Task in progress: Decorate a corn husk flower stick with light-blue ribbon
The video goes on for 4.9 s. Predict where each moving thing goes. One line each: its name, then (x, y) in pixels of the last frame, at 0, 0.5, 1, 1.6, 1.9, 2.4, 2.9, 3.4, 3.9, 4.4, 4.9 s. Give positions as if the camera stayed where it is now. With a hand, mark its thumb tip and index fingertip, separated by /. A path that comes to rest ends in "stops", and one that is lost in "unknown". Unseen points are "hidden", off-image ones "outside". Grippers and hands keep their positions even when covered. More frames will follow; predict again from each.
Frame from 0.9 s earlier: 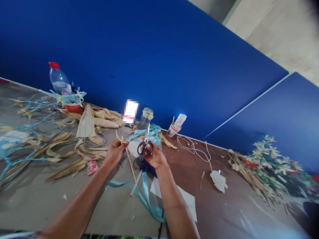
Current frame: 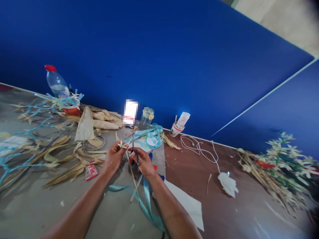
black-handled scissors: (134, 152) (134, 152) (132, 153) (133, 154) (133, 154) (129, 164) stops
small corn husk flower: (123, 145) (123, 146) (123, 146) (120, 143) (120, 143) (121, 144) (126, 147) (126, 144) (130, 145) (135, 152) (135, 151)
left hand: (128, 145)/(127, 148) (130, 146)/(128, 149) (130, 146)/(128, 149) (128, 143)/(126, 145) (128, 144)/(126, 145) (129, 144)/(128, 147) (133, 148)/(131, 151) (127, 147)/(129, 145) (130, 150)/(133, 145) (136, 153)/(136, 155) (136, 153)/(136, 154)
right hand: (131, 153)/(128, 151) (132, 153)/(128, 151) (130, 153)/(129, 151) (132, 154)/(133, 150) (134, 159)/(138, 151) (133, 160)/(134, 158) (132, 146)/(132, 145) (134, 148)/(136, 149) (134, 147)/(135, 148) (139, 149)/(138, 152) (139, 148)/(139, 150)

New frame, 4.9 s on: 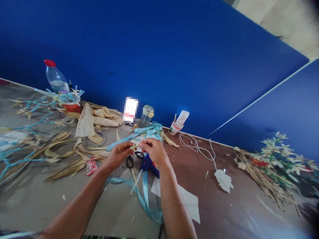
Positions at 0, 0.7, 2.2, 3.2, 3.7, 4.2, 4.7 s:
small corn husk flower: (135, 147) (135, 149) (140, 154) (133, 142) stops
left hand: (136, 149)/(136, 150) (136, 150)/(136, 153) (137, 155)/(140, 158) (133, 145)/(133, 144) (131, 144)/(130, 145) stops
right hand: (139, 144)/(139, 146) (145, 139)/(144, 141) (142, 151)/(142, 157) (136, 143)/(134, 146) (134, 146)/(130, 149) stops

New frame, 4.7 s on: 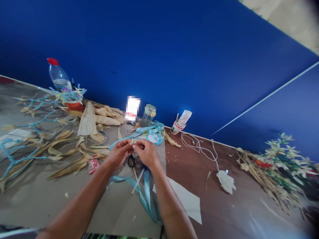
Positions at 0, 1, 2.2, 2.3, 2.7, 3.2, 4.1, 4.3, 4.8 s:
right hand: (135, 146)/(134, 148) (138, 146)/(135, 148) (138, 146)/(135, 147) (138, 146)/(135, 147) (140, 144)/(138, 146) (137, 144)/(135, 148) (135, 144)/(134, 146) (136, 145)/(134, 146) (142, 147)/(139, 149)

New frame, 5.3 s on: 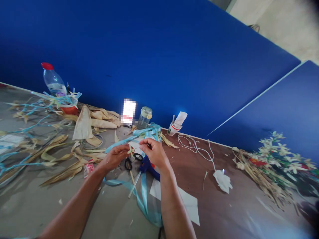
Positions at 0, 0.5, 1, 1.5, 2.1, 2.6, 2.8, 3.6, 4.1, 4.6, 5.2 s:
small corn husk flower: (131, 151) (132, 151) (133, 151) (134, 152) (132, 150) (133, 151) (132, 151) (127, 145) (124, 144) (127, 144) (127, 143)
left hand: (132, 153)/(133, 153) (132, 153)/(133, 155) (132, 152)/(133, 154) (132, 152)/(133, 155) (132, 151)/(131, 153) (132, 153)/(131, 154) (132, 153)/(131, 155) (128, 147)/(130, 146) (127, 148)/(129, 147) (129, 147)/(131, 147) (130, 147)/(130, 147)
right hand: (140, 146)/(138, 145) (134, 150)/(133, 151) (137, 146)/(135, 147) (134, 146)/(134, 148) (139, 141)/(136, 145) (133, 147)/(135, 149) (132, 147)/(135, 149) (138, 145)/(137, 138) (135, 144)/(136, 135) (133, 148)/(135, 135) (139, 143)/(137, 146)

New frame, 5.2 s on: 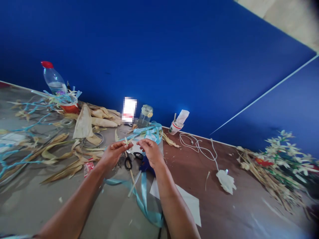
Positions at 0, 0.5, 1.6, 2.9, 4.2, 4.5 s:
small corn husk flower: (127, 142) (128, 143) (132, 148) (132, 150) (130, 146) (129, 146)
right hand: (139, 141)/(136, 144) (132, 149)/(135, 140) (134, 145)/(137, 145) (135, 145)/(138, 145) (129, 151)/(131, 153) (129, 151)/(131, 153)

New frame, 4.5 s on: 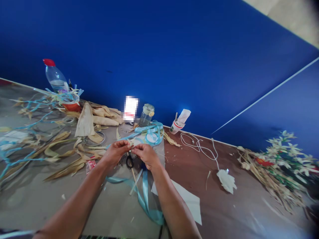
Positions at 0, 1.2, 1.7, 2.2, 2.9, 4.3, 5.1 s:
small corn husk flower: (131, 145) (122, 137) (125, 138) stops
blue hot glue gun: (146, 166) (154, 158) (148, 158) (142, 159) (140, 159) (139, 161) (132, 165)
left hand: (132, 146)/(130, 147) (125, 141)/(124, 141) (126, 141)/(125, 141) (128, 141)/(126, 141) stops
right hand: (131, 150)/(133, 152) (154, 165)/(154, 158) unknown

